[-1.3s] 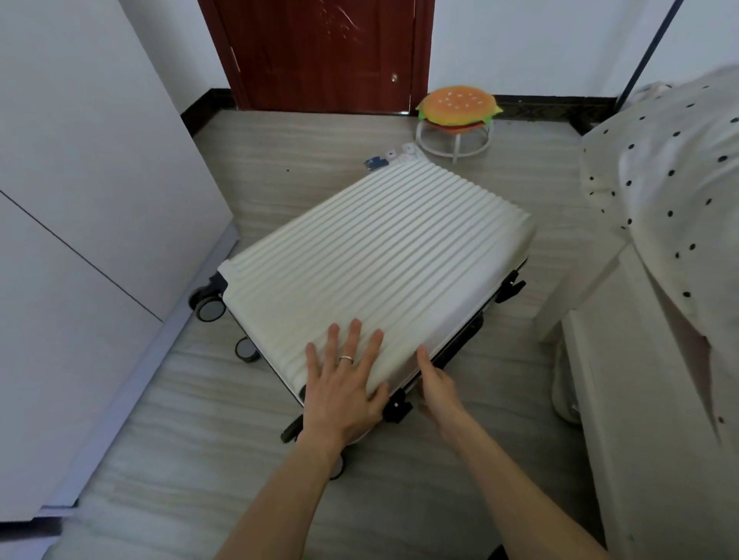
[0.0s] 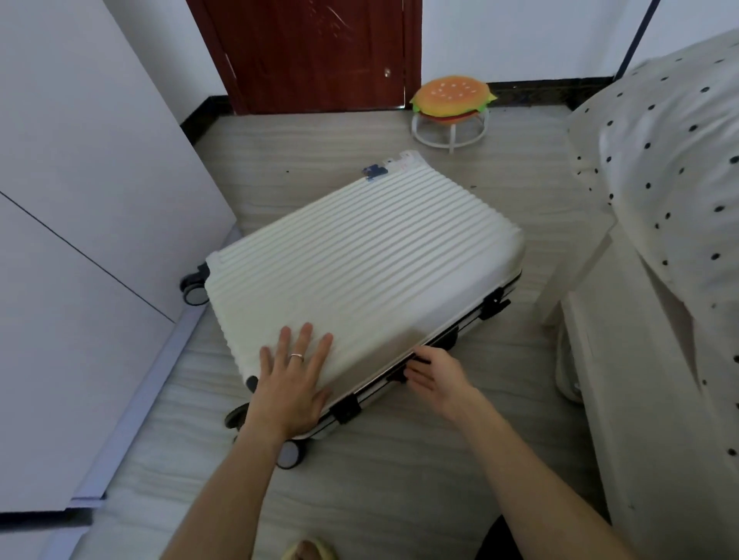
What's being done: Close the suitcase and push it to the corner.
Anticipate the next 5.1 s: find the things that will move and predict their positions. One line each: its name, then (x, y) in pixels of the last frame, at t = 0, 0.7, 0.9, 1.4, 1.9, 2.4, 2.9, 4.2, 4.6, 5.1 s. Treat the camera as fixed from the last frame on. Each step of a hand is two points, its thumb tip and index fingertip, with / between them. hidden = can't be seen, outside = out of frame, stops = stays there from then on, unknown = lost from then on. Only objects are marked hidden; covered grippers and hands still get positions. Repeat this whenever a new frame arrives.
white ribbed suitcase with stickers: (358, 289) (334, 303) (334, 303) (335, 303) (341, 291) (341, 291) (348, 299) (257, 197) (147, 259) (90, 307)
left hand: (329, 394)/(321, 335) (436, 316)/(429, 276) (435, 313)/(429, 275) (437, 318)/(429, 278) (376, 258)/(389, 238) (414, 191)/(406, 172) (425, 222)/(406, 203) (133, 44)/(90, 127) outside outside
right hand: (410, 351)/(408, 357) (480, 356)/(486, 338) (470, 359)/(487, 328) (459, 352)/(483, 327) (462, 263)/(471, 254) (492, 213)/(489, 234) (471, 244)/(476, 245) outside/(254, 17) outside outside

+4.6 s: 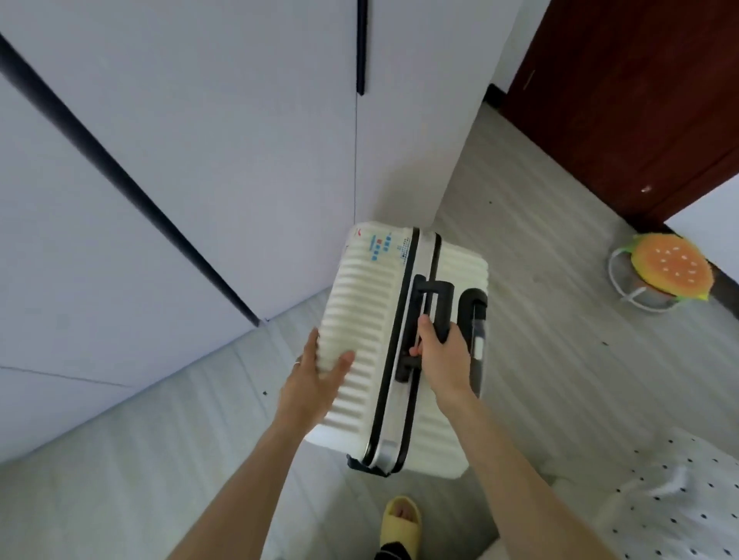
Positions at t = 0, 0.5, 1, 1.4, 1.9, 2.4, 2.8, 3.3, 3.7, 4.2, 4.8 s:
white ribbed suitcase with stickers: (400, 346) (377, 362) (253, 418) (57, 538) outside outside outside outside outside outside outside
left hand: (353, 350)/(317, 328) (334, 404)/(319, 367) (201, 508)/(174, 469) outside outside outside outside outside outside outside outside
right hand: (426, 314)/(422, 330) (397, 369)/(409, 332) (241, 459)/(255, 380) outside outside outside outside outside outside outside outside

